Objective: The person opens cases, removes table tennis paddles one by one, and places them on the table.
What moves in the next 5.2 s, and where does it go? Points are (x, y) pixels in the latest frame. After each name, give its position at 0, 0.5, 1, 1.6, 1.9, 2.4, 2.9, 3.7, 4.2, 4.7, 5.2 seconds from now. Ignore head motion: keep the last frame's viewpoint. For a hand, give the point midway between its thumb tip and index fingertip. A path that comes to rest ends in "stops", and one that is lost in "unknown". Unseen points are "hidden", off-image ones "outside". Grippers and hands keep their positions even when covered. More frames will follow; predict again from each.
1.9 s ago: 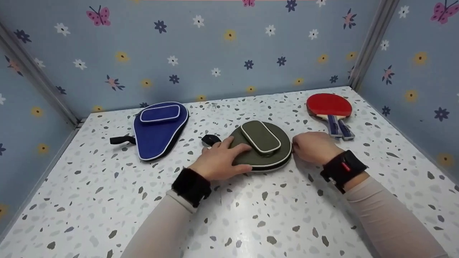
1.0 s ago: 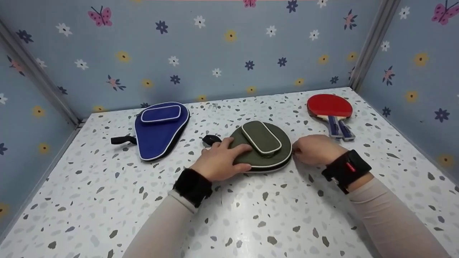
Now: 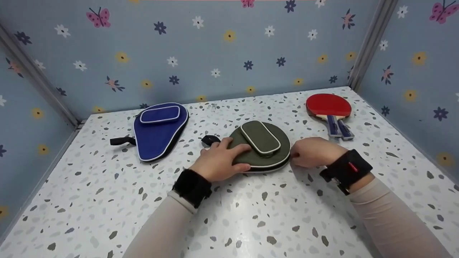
olive green paddle case: (253, 150) (253, 149) (251, 147) (251, 147) (251, 147) (250, 147) (257, 150) (261, 156) (258, 155) (256, 153) (255, 153)
left hand: (246, 152) (246, 151) (245, 150) (245, 150) (245, 150) (245, 150) (252, 165) (265, 171) (265, 170) unknown
right hand: (294, 158) (292, 159) (286, 150) (287, 154) (284, 155) (282, 155) (292, 148) (293, 147) (289, 148) (285, 150) (284, 151)

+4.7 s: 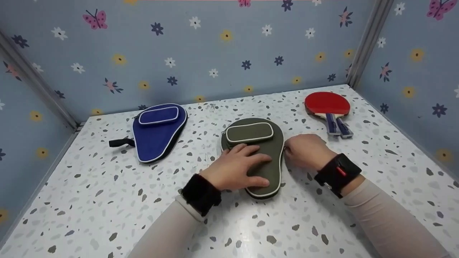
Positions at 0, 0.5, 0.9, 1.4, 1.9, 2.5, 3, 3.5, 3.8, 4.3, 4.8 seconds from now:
olive green paddle case: (255, 153) (254, 152) (254, 151) (254, 152) (254, 152) (254, 152) (254, 152) (252, 151) (246, 150) (247, 150) (243, 147)
right hand: (284, 149) (283, 150) (282, 150) (281, 151) (282, 153) (279, 161) (277, 169) (280, 166) (277, 158) (278, 158) (280, 156)

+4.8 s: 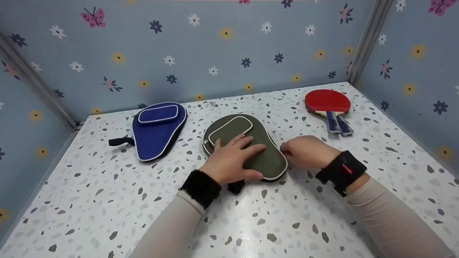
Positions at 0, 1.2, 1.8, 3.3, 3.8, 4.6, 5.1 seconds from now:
right hand: (281, 154) (287, 162) (286, 156) (291, 163) (286, 170) (273, 175) (271, 171)

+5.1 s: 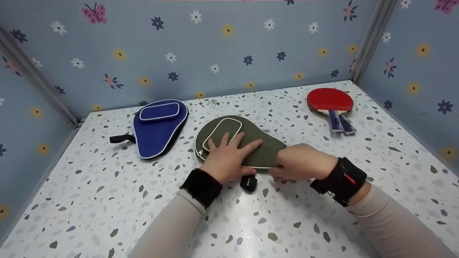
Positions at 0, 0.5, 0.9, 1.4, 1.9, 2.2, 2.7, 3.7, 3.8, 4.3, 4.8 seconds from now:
right hand: (273, 170) (271, 137) (269, 142) (273, 149) (271, 164) (261, 170) (276, 148) (276, 123) stops

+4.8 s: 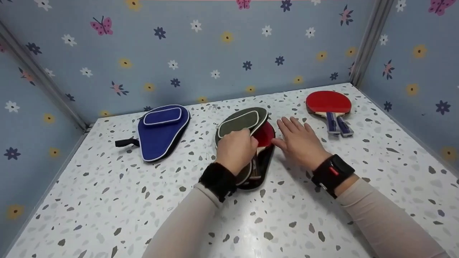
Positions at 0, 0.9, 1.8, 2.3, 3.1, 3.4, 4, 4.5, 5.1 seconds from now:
olive green paddle case: (245, 148) (234, 151) (235, 152) (234, 151) (233, 152) (232, 152) stops
red paddle with orange handle: (265, 138) (265, 138) (244, 141) (244, 141) (244, 141) (245, 141) (248, 137) (275, 109) (277, 113)
left hand: (245, 137) (213, 131) (206, 131) (205, 131) (199, 133) (196, 134) (197, 135) (195, 137) (192, 136)
right hand: (270, 127) (251, 139) (246, 160) (247, 165) (259, 160) (260, 154) (263, 150) (284, 122) (285, 126)

